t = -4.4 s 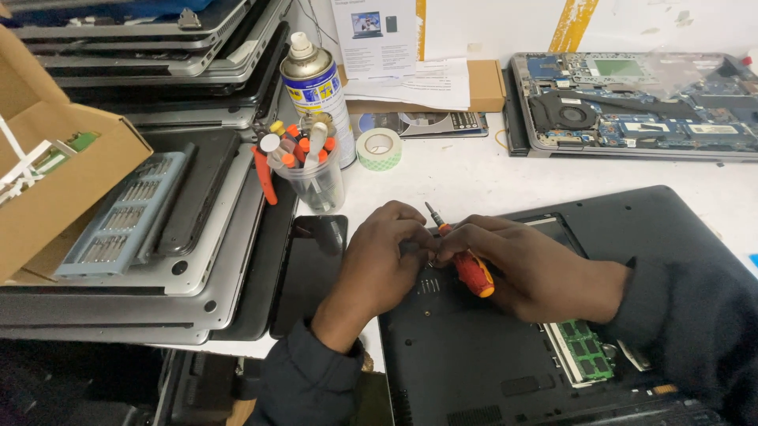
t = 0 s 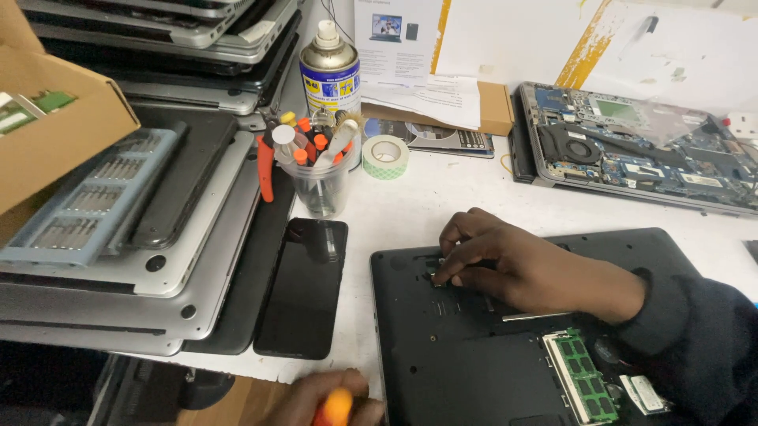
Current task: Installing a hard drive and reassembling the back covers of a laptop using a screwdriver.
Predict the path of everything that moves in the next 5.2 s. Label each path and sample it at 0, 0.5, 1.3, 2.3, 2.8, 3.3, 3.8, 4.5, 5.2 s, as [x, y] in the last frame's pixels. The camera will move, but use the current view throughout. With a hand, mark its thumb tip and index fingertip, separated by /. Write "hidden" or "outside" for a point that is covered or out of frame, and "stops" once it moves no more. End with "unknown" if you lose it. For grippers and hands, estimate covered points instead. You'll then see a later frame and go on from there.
red and orange screwdriver: [334, 408] [435, 271] [433, 264] [441, 220] [441, 219] [445, 217] [442, 212] stops
left hand: [386, 395]/[369, 373] [430, 283]/[433, 264] [431, 279]/[435, 260] [451, 243]/[441, 239] [452, 243]/[440, 242] [452, 248]/[442, 240] [449, 245]/[440, 236] [446, 244]/[436, 237] [450, 248]/[443, 239]
right hand: [458, 278]/[440, 288] [474, 276]/[455, 292] [451, 274]/[442, 265] [463, 243]/[458, 240] stops

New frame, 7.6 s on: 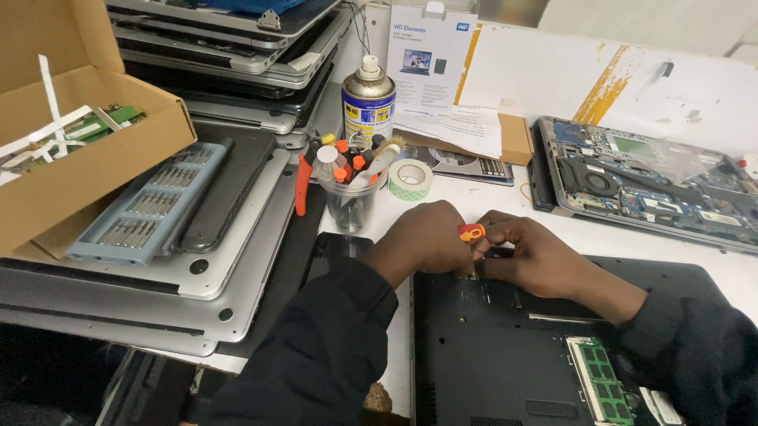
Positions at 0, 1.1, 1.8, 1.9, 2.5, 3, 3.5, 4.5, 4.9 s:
red and orange screwdriver: [470, 233] [467, 234] [472, 233] [470, 229] [468, 226] [463, 218] [485, 262] outside outside
left hand: [461, 267]/[456, 252] [472, 260]/[459, 253] [470, 266]/[458, 250] [471, 264]/[452, 248] [474, 258]/[447, 247] [474, 261]/[440, 238] [470, 276]/[473, 255] outside/[703, 417] outside/[587, 373]
right hand: [478, 267]/[468, 265] [476, 259]/[468, 259] [623, 326]/[601, 302] [659, 368]/[632, 333] outside/[705, 405] outside/[718, 413] outside/[747, 409] outside outside

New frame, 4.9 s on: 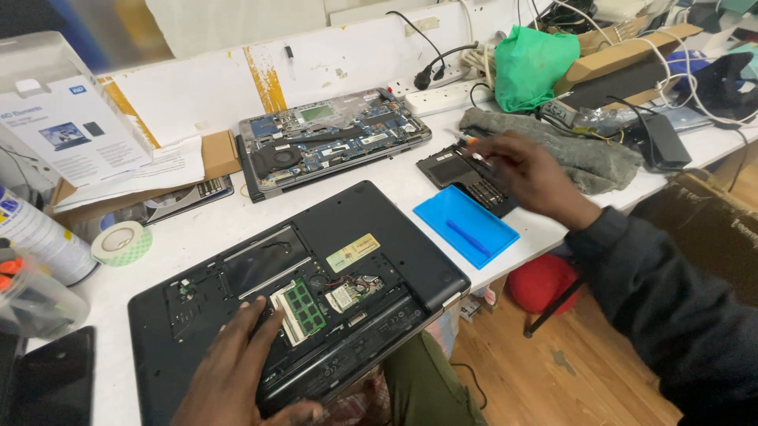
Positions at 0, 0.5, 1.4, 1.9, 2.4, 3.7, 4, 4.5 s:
red and orange screwdriver: [471, 143] [477, 152] [485, 162] [470, 160] [518, 190] [499, 155] [329, 190] [306, 210]
long black vented drive bay cover: [495, 189] [495, 189] [495, 189] [495, 189] [466, 186] [389, 216] [157, 271] [168, 277]
black notched memory cover panel: [463, 178] [453, 169] [452, 164] [410, 194] stops
left hand: [316, 401]/[283, 308] [324, 414]/[301, 321] [320, 418]/[301, 331] [321, 414]/[299, 328] [322, 416]/[301, 331] [218, 379]/[182, 311] [193, 341]/[110, 254] [172, 339]/[118, 257]
right hand: [486, 163]/[468, 154] [469, 192]/[477, 179] [469, 181]/[479, 156] [453, 182]/[457, 169] [521, 211]/[504, 192] [486, 181]/[480, 164] [313, 213]/[321, 196] [296, 222]/[293, 204]

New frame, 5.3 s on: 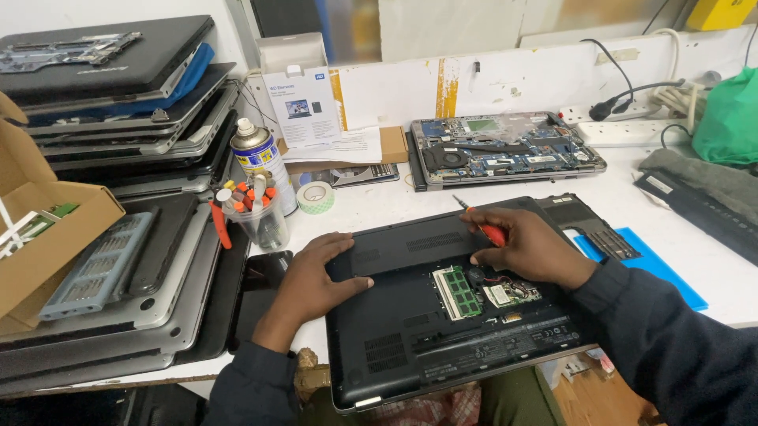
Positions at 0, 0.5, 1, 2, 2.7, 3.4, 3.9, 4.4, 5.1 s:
long black vented drive bay cover: [412, 243] [414, 243] [410, 246] [412, 246] [413, 246] [434, 248] [425, 245] [410, 247] [409, 251]
left hand: [368, 283]/[353, 243] [366, 286]/[352, 247] [364, 286]/[351, 247] [357, 274]/[357, 247] [377, 278]/[370, 241] [431, 266]/[434, 233] [413, 269]/[414, 235] [347, 273]/[356, 245] [361, 282]/[352, 248]
right hand: [476, 260]/[465, 223] [479, 258]/[465, 225] [471, 256]/[458, 215] [481, 243]/[460, 213] [484, 244]/[466, 220] [491, 239]/[464, 218] [491, 239]/[470, 219] [483, 252]/[469, 221] [479, 244]/[465, 218]

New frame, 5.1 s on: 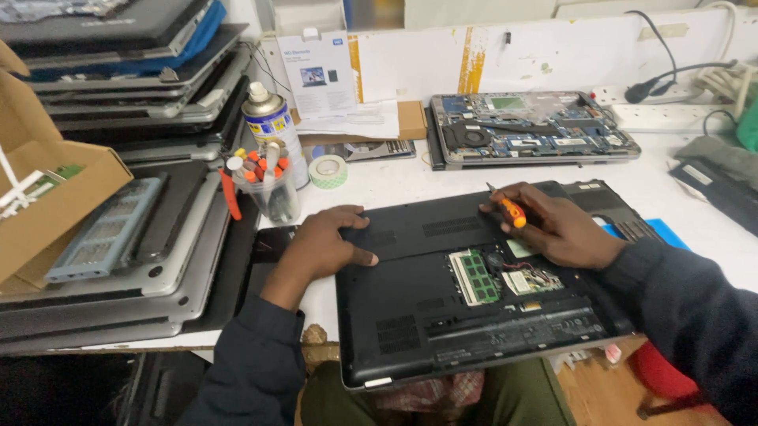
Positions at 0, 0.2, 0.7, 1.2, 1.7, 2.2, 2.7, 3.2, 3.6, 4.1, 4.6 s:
red and orange screwdriver: [509, 209] [535, 190] [527, 192] [522, 196] [523, 197] [519, 193] [520, 196] [523, 194] [522, 197] [506, 196] [510, 194]
left hand: [375, 259]/[366, 223] [397, 248]/[376, 218] [431, 243]/[404, 206] [435, 241]/[403, 207] [436, 237]/[412, 203] [435, 237]/[418, 204] stops
right hand: [503, 226]/[489, 198] [523, 203]/[508, 182] [526, 205]/[525, 154] [520, 208]/[517, 163] [520, 203]/[524, 170] [517, 207]/[524, 170] [519, 206]/[525, 174] [526, 204]/[530, 172] [523, 205]/[529, 171] [514, 198]/[502, 173] [511, 203]/[505, 170]

